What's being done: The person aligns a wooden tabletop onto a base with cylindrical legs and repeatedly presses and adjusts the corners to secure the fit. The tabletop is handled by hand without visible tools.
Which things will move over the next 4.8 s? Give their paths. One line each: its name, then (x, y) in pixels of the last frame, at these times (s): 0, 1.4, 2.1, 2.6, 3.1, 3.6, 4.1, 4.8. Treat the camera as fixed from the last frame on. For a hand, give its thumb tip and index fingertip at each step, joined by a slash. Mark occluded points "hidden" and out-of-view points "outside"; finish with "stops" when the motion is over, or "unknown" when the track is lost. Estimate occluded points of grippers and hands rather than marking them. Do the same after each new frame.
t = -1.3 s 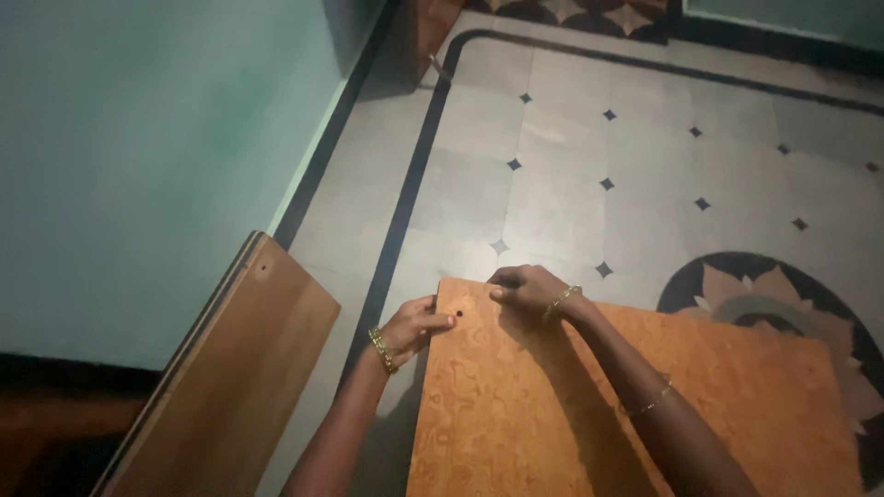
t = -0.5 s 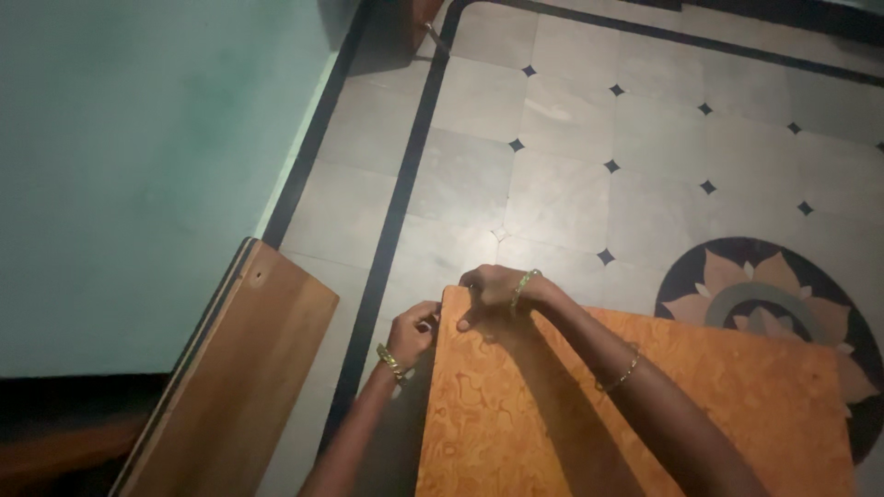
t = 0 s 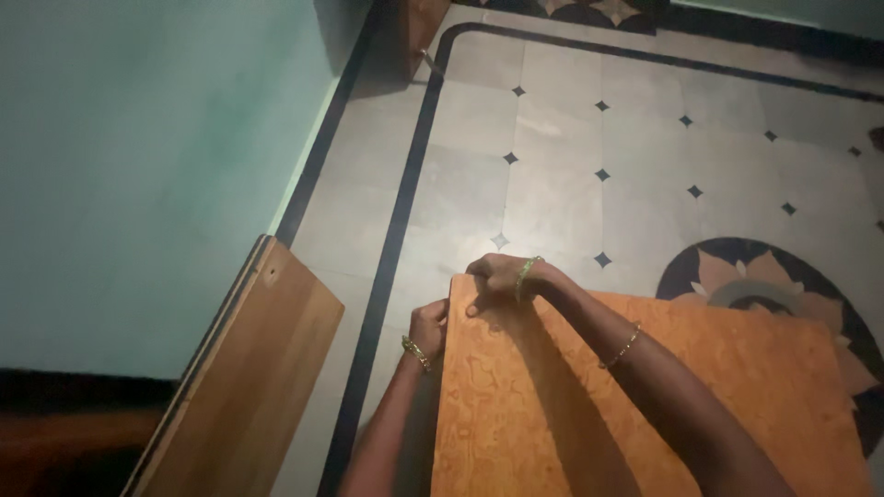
left hand: (464, 313)/(458, 303) (448, 300)/(459, 294) (451, 312)/(455, 295) (464, 304)/(465, 303) (466, 296)/(464, 298) (468, 300)/(468, 297) (440, 279)/(467, 279) (449, 302)/(460, 298)
right hand: (475, 314)/(474, 284) (470, 309)/(474, 285) (472, 311)/(471, 289) (485, 285)/(490, 262) (513, 306)/(524, 273) (499, 297)/(513, 269) (471, 302)/(489, 272) (467, 299)/(454, 265)

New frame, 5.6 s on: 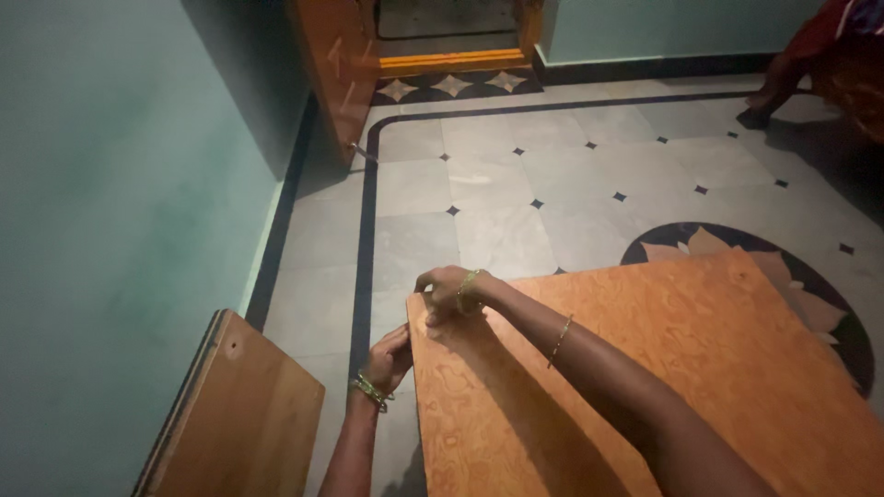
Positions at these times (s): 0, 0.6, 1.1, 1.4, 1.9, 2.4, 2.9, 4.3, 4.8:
orange-brown wooden tabletop: (635, 403) (633, 406) (634, 407) (633, 406) (630, 398) (644, 396) (639, 397) (650, 426) (642, 427)
left hand: (402, 332)/(421, 321) (408, 321)/(423, 323) (406, 323)/(429, 317) (405, 327)/(425, 317) (412, 322)/(419, 325) (419, 315)/(419, 333) (415, 325)/(416, 332) outside outside
right hand: (432, 322)/(418, 292) (427, 320)/(417, 288) (431, 319)/(426, 288) (430, 321)/(426, 290) (429, 315)/(426, 289) (428, 318)/(427, 295) (439, 309)/(438, 287) outside/(488, 462) outside/(486, 437)

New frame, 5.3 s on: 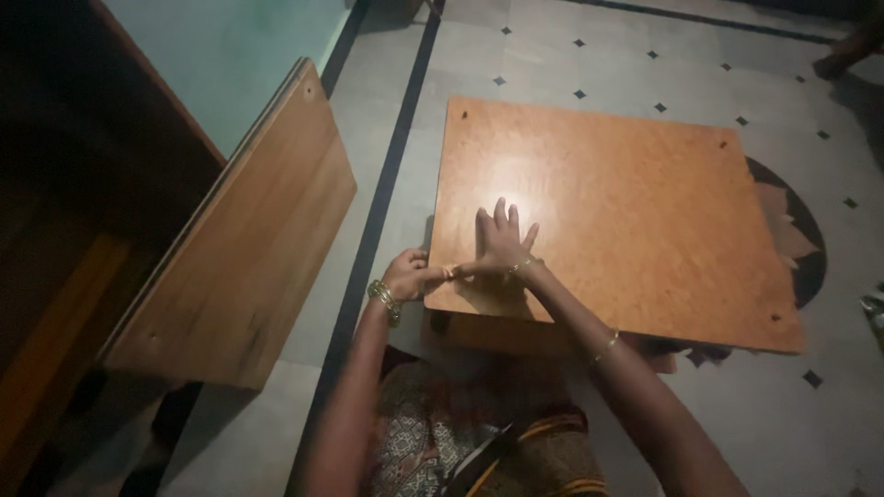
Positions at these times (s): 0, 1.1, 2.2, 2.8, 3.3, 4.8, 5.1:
left hand: (445, 270)/(432, 254) (438, 274)/(423, 270) (443, 281)/(423, 273) (444, 274)/(444, 271) (445, 263)/(438, 255) (423, 294)/(439, 266) (428, 298)/(439, 267)
right hand: (458, 277)/(483, 210) (448, 281)/(479, 213) (462, 271)/(478, 212) (463, 270)/(479, 213) (504, 272)/(522, 221) (455, 314)/(450, 248) (449, 309)/(455, 254)

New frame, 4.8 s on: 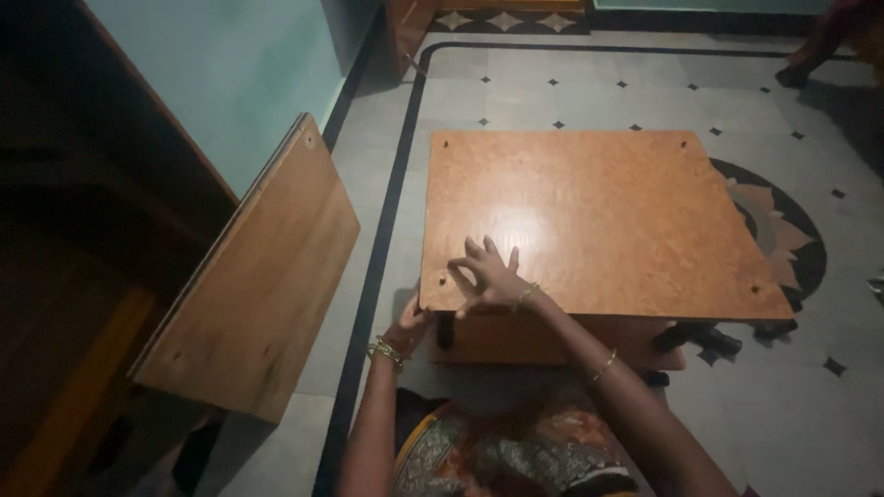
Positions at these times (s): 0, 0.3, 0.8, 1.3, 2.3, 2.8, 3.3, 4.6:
left hand: (424, 309)/(439, 285) (428, 310)/(438, 284) (435, 306)/(442, 285) (440, 308)/(441, 287) (437, 308)/(440, 286) (434, 309)/(434, 284) (420, 284)/(422, 286) (457, 279)/(433, 241)
right hand: (455, 323)/(445, 264) (450, 320)/(451, 270) (451, 315)/(444, 276) (460, 294)/(452, 279) (448, 271)/(462, 260) (445, 279)/(459, 251) (445, 246)/(449, 242) (480, 228)/(480, 231)

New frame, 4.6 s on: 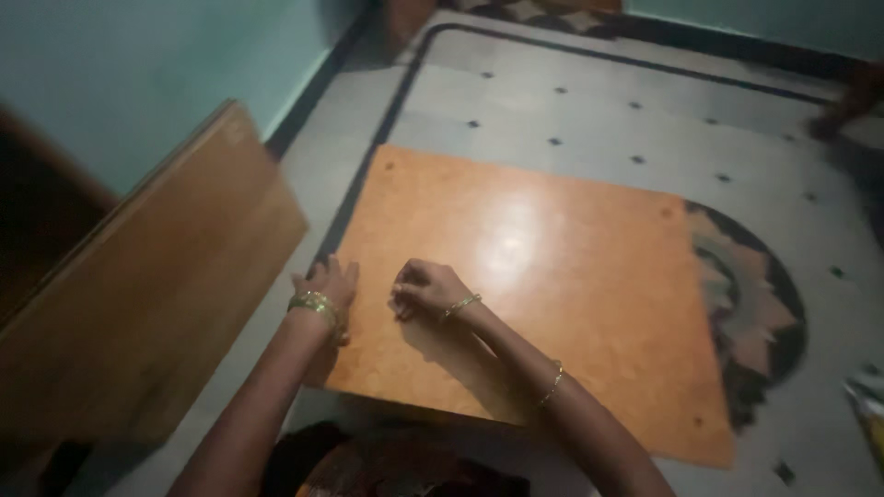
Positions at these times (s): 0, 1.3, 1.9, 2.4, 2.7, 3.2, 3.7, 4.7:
left hand: (363, 340)/(349, 286) (487, 327)/(486, 253) (489, 315)/(488, 255) (493, 313)/(489, 258) (505, 319)/(488, 268) (508, 323)/(491, 272) (502, 314)/(488, 272) (492, 333)/(484, 297)
right hand: (398, 285)/(400, 285) (576, 285)/(591, 255) (632, 297)/(622, 263) (624, 287)/(634, 270) (575, 308)/(598, 268) (574, 308)/(592, 265) (575, 301)/(592, 281) (567, 312)/(583, 287)

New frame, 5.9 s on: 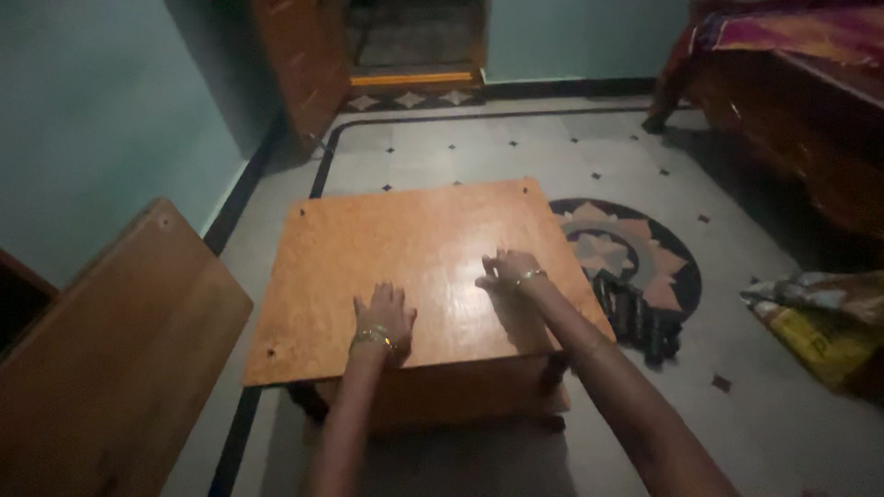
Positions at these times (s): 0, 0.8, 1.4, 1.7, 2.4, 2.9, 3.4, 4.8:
black cylindrical table leg: hidden hidden hidden hidden (603, 381) (616, 322) (565, 243) (590, 296)
left hand: (413, 313)/(399, 288) (442, 305)/(408, 294) (445, 307)/(410, 296) (457, 291)/(431, 274) (492, 274)/(463, 250) (494, 271)/(465, 247) (491, 278)/(481, 265) (530, 322)/(501, 284)
right hand: (482, 286)/(493, 273) (485, 286)/(497, 275) (480, 293)/(498, 282) (512, 284)/(514, 272) (609, 386)/(612, 368) (618, 339)/(620, 318) (568, 253)/(567, 232) (585, 325)/(591, 290)

